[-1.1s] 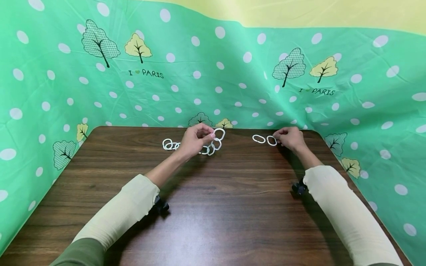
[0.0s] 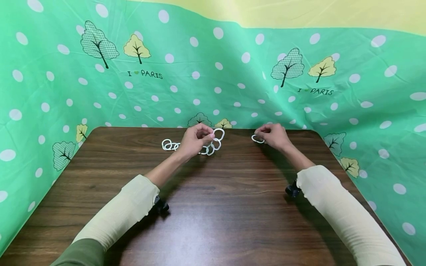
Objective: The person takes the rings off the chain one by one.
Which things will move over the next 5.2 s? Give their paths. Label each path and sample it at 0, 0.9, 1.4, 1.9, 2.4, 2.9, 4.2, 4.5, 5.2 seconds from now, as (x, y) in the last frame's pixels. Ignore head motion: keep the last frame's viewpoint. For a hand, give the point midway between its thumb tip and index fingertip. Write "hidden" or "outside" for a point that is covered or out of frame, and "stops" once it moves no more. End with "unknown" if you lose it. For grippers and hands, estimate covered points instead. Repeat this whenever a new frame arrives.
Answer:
white plastic ring chain: (202, 149) (202, 148) (202, 149) (202, 149) (202, 149) (201, 149) (180, 147) stops
right hand: (263, 133) (240, 134) (234, 129) (229, 131) (228, 131) (227, 130) stops

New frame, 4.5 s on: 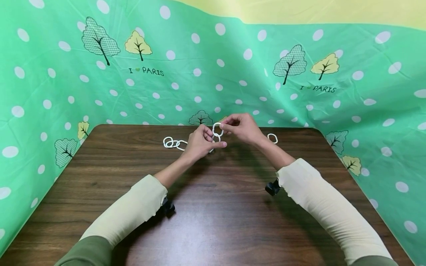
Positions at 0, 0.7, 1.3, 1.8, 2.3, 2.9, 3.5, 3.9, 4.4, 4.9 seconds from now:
white plastic ring chain: (182, 145) (181, 144) (208, 146) (208, 146) stops
white plastic ring: (218, 129) (218, 130) (218, 131) (218, 132) (220, 132) (231, 133) (244, 138) (248, 140) (251, 143) (252, 143)
left hand: (225, 140) (220, 135) (221, 132) (220, 133) (221, 132) (221, 131) stops
right hand: (227, 125) (227, 126) (227, 128) (227, 129) (229, 128) (239, 129) (253, 133) (258, 136) (261, 139) (263, 139)

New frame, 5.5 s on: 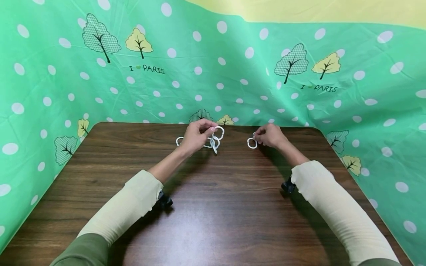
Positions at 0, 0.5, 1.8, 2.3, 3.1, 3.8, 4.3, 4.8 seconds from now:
left hand: (223, 128) (222, 128) (223, 127) (223, 127) (221, 127) (221, 135) (225, 140) (226, 140)
right hand: (261, 138) (253, 134) (231, 128) (229, 130) (230, 128) (230, 125) stops

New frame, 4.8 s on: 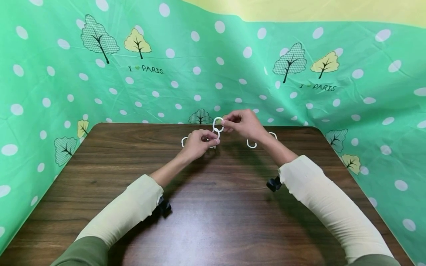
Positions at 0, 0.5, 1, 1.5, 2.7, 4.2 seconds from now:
white plastic ring: (218, 125) (218, 126) (218, 130) (218, 130) (216, 132) (236, 125)
right hand: (228, 123) (228, 124) (227, 128) (226, 128) (226, 131) (246, 122)

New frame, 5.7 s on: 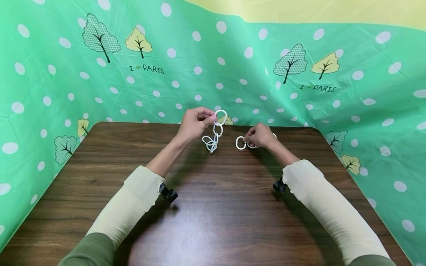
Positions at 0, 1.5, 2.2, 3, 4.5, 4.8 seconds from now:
left hand: (223, 116) (223, 117) (224, 116) (224, 116) (228, 130) (230, 132)
right hand: (252, 140) (240, 120) (232, 114) stops

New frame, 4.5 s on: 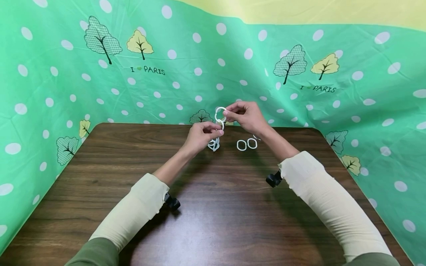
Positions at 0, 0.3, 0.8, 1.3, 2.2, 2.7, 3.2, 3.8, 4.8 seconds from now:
white plastic ring: (221, 115) (221, 115) (221, 117) (220, 120) (218, 122) (222, 117) (227, 119) (237, 127) (241, 134)
left hand: (229, 131) (230, 132) (226, 129) (225, 127) (224, 128) (221, 132) (220, 129) (220, 125) (222, 125)
right hand: (230, 112) (231, 112) (231, 114) (230, 117) (227, 120) (230, 113) (238, 114) (246, 123) (252, 132)

